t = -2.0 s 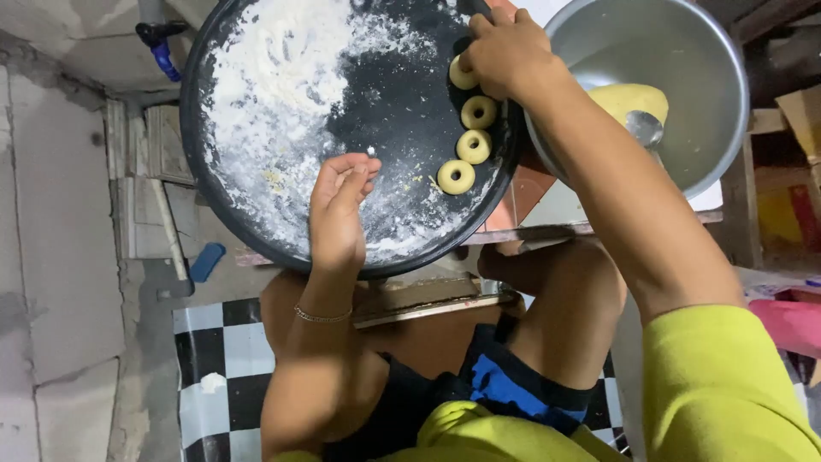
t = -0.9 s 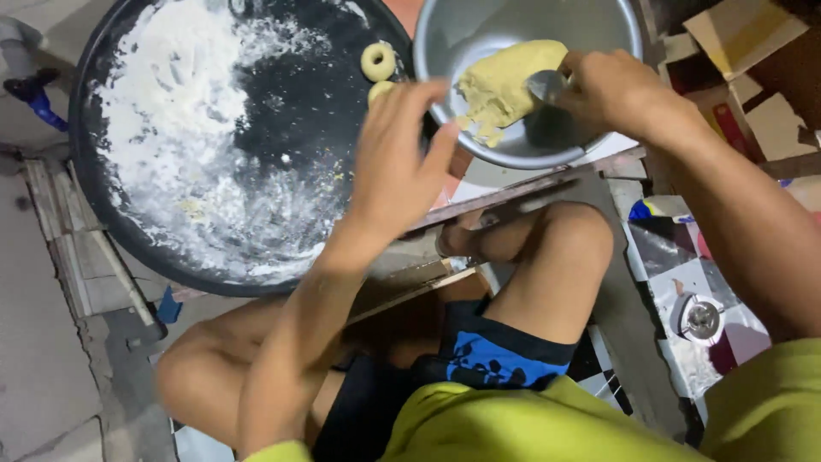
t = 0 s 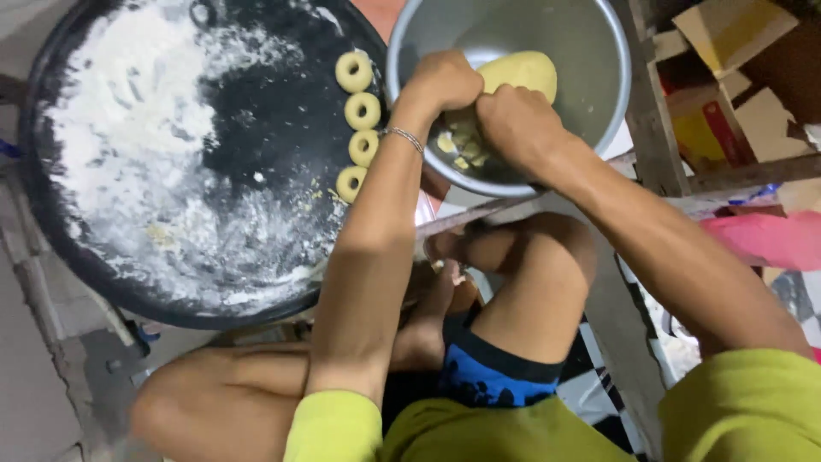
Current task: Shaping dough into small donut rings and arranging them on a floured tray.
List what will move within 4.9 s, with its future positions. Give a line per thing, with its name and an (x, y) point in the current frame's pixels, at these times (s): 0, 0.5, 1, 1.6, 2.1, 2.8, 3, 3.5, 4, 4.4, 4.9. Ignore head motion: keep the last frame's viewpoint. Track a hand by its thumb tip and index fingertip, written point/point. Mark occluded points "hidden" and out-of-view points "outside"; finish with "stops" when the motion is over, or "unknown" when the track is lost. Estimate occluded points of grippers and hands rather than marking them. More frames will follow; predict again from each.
metal spoon: hidden hidden hidden hidden (503, 29) (503, 31) (503, 53) (511, 79) (486, 83) (411, 225) (411, 225)
small piece of dough: hidden hidden hidden hidden (441, 56) hidden hidden hidden (266, 199) (196, 285) (215, 314)
left hand: (463, 81)/(457, 86) (467, 84)/(460, 90) (463, 80)/(458, 89) (474, 69)/(427, 52) (442, 24)/(452, 28) (483, 119)/(470, 125) (461, 158)/(466, 148) (478, 170)/(477, 166) (211, 119)/(233, 170) (136, 243)/(174, 194) (136, 308)/(178, 252)
right hand: (489, 122)/(501, 127) (486, 132)/(489, 135) (479, 119)/(489, 117) (490, 96)/(494, 104) (512, 27)/(518, 42) (512, 33)/(514, 49) (514, 52)/(524, 58) (530, 75)/(539, 70) (497, 78)/(516, 81) (174, 348)/(128, 284) (136, 305)/(117, 274)

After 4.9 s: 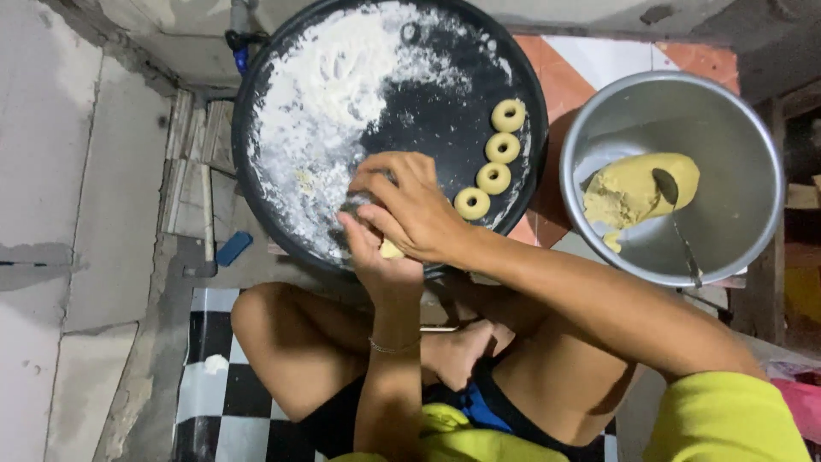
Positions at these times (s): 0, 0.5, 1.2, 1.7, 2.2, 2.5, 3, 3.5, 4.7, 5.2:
small piece of dough: (391, 248) (403, 266) (420, 293) (421, 293) (424, 287) (425, 283) (418, 300) (404, 296) hidden (425, 279)
left hand: (337, 217)/(382, 190) (339, 241)/(357, 208) (360, 269)/(404, 219) (349, 256)/(404, 215) (320, 269)/(379, 233) (374, 263)/(426, 216) (347, 244)/(402, 215) (319, 262)/(381, 257) (376, 266)/(418, 269) (370, 262)/(418, 208)
right hand: (360, 213)/(351, 185) (354, 272)/(326, 259) (445, 256)/(402, 236) (506, 277)/(419, 302) (413, 308)/(378, 295) (421, 247)/(414, 214) (408, 286)/(399, 300) (427, 327)/(369, 276) (373, 266)/(393, 232) (478, 261)/(415, 238)

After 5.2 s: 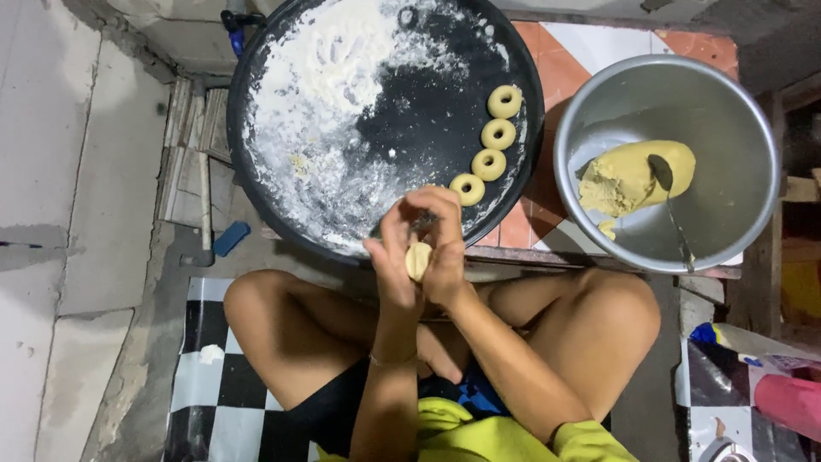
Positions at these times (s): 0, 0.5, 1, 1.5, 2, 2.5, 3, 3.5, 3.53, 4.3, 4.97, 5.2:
small piece of dough: (418, 261) (417, 275) (407, 273) (417, 269) (404, 278) (419, 275) (409, 273) (409, 274) (409, 274) (410, 275) (396, 285) (409, 273)
left hand: (362, 242)/(413, 189) (334, 235)/(393, 193) (341, 242)/(396, 240) (365, 242)/(394, 189) (323, 245)/(373, 216) (386, 231)/(430, 243) (348, 229)/(402, 190) (323, 244)/(384, 202) (330, 237)/(395, 198) (333, 229)/(401, 203) (328, 236)/(386, 203) (355, 242)/(405, 193)
right hand: (472, 241)/(409, 218) (477, 227)/(409, 264) (387, 258)/(388, 254) (449, 214)/(415, 211) (399, 282)/(372, 272) (409, 213)/(401, 190) (390, 255)/(393, 237) (390, 282)/(386, 289) (421, 271)/(396, 289) (471, 237)/(405, 278) (403, 290)/(371, 273) (428, 229)/(403, 199)

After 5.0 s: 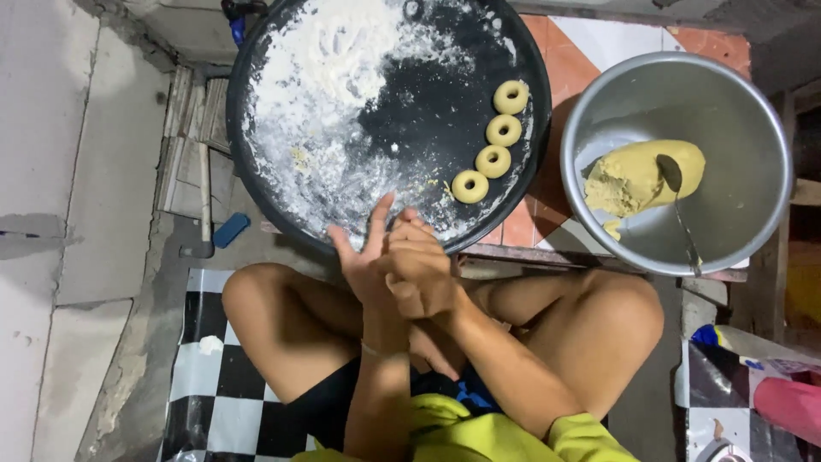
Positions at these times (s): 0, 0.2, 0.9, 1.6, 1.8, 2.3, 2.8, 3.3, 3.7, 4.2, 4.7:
small piece of dough: (395, 282) (409, 270) (414, 272) (409, 272) (417, 268) (411, 265) (406, 261) (418, 262) (405, 261) (390, 260) (412, 270)
left hand: (326, 231)/(386, 199) (354, 239)/(405, 189) (326, 247)/(380, 195) (322, 231)/(386, 184) (368, 239)/(410, 183) (309, 252)/(363, 202) (361, 249)/(419, 225) (374, 228)/(414, 193) (308, 263)/(359, 197) (339, 242)/(407, 237) (350, 243)/(406, 189)
right hand: (403, 289)/(370, 271) (428, 226)/(403, 196) (426, 250)/(398, 268) (492, 248)/(404, 273) (452, 242)/(397, 197) (454, 284)/(385, 277) (372, 239)/(390, 223) (440, 216)/(419, 182) (411, 273)/(382, 262) (404, 245)/(383, 197) (459, 235)/(407, 238)

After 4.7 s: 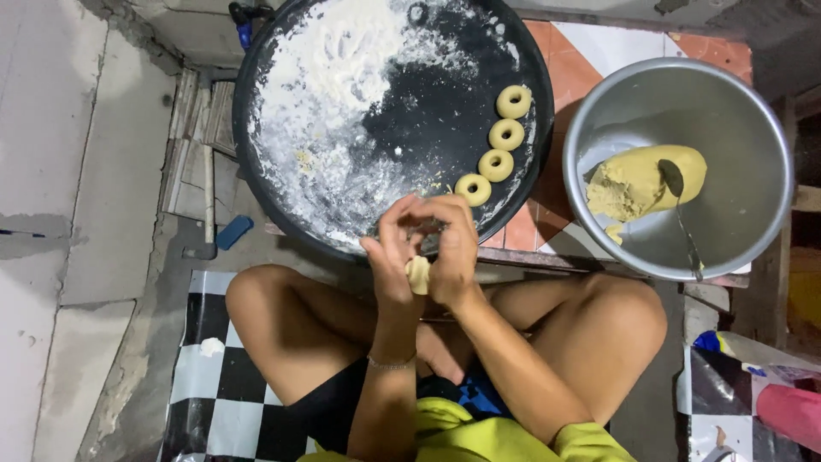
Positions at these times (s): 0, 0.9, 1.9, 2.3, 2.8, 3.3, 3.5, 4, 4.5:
small piece of dough: (418, 273) (419, 275) hidden hidden hidden (431, 299) (429, 296) (422, 287) (415, 278)
left hand: (358, 245)/(413, 193) (395, 254)/(431, 215) (347, 245)/(402, 218) (423, 255)/(444, 274) (352, 251)/(420, 214) (337, 264)/(406, 267) (337, 248)/(402, 208) (347, 247)/(402, 251) (366, 254)/(424, 207)
right hand: (466, 239)/(415, 241) (436, 237)/(404, 197) (419, 270)/(391, 260) (441, 252)/(447, 219) (439, 282)/(444, 299) (433, 282)/(405, 238) (449, 288)/(415, 290) (433, 259)/(392, 237) (438, 248)/(416, 199)

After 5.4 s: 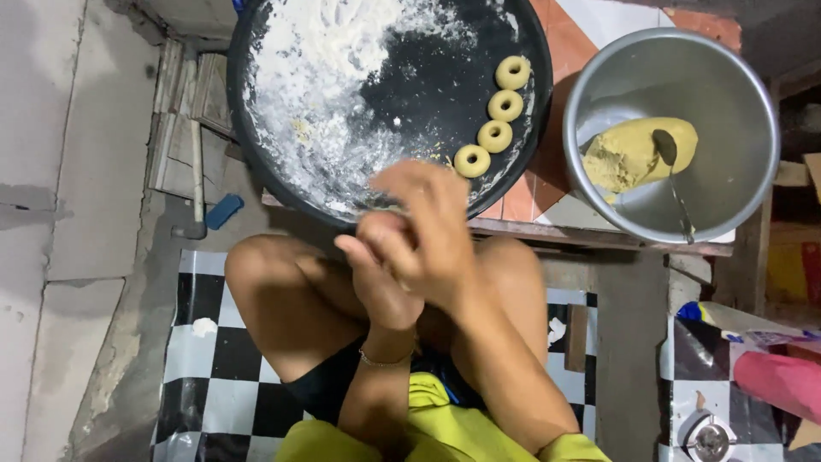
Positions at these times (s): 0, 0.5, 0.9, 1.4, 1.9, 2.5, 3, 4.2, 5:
small piece of dough: (389, 247) (373, 247) (383, 210) (385, 199) (395, 203) (407, 213) (388, 208) (393, 203) (400, 228)
left hand: (358, 247)/(386, 203) (293, 230)/(346, 172) (288, 188)/(362, 148) (306, 165)/(380, 132) (332, 171)/(382, 110) (319, 165)/(390, 122) (291, 182)/(368, 135) (317, 176)/(385, 151) (345, 178)/(401, 160)
right hand: (361, 229)/(369, 182) (377, 199)/(324, 156) (395, 183)/(355, 167) (408, 98)/(391, 71) (470, 158)/(399, 142) (496, 184)/(399, 213) (420, 186)/(370, 144) (422, 143)/(406, 111) (438, 146)/(406, 123)

